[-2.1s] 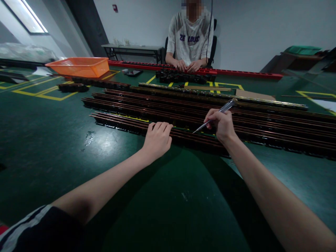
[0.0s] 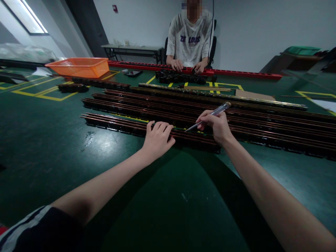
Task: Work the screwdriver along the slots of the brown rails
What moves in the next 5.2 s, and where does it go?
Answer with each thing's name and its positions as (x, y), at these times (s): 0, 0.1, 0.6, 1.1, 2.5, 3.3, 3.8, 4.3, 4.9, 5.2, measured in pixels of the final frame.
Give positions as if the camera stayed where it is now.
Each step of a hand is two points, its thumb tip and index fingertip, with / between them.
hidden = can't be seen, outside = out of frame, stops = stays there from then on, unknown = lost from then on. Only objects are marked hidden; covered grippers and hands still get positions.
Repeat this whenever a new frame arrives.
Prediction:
clear-handled screwdriver: (208, 117) (208, 117) (209, 117) (214, 116) (213, 115) (214, 116) (218, 116) stops
short brown slotted rail: (149, 131) (149, 131) (148, 130) (147, 130) (145, 129) (141, 127) stops
right hand: (202, 119)/(201, 122) (201, 119)/(201, 123) (202, 119)/(200, 122) (208, 117)/(206, 122) (206, 117)/(204, 122) (208, 118)/(206, 123) (213, 115)/(211, 123) stops

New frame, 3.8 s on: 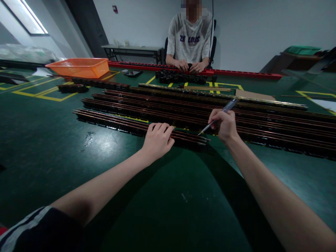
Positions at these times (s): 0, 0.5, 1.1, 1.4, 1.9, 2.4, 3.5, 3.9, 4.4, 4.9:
clear-handled screwdriver: (218, 116) (219, 116) (218, 116) (218, 114) (204, 123) (199, 145) (114, 196) (77, 184) (37, 159) (14, 149)
short brown slotted rail: (141, 127) (141, 128) (141, 127) (140, 127) (136, 127) (133, 128) (32, 169) outside outside outside
left hand: (170, 136)/(173, 129) (171, 135)/(173, 129) (170, 135)/(173, 129) (170, 135)/(172, 129) (172, 139)/(173, 128) (180, 144)/(173, 131) (98, 184)/(101, 165) (41, 183)/(42, 163) outside outside
right hand: (213, 115)/(211, 123) (213, 116)/(211, 122) (213, 116)/(211, 123) (212, 117)/(210, 122) (193, 124)/(189, 125) (191, 148)/(188, 142) (104, 208)/(102, 205) (71, 198)/(63, 194) (33, 171)/(25, 164) (20, 157)/(2, 154)

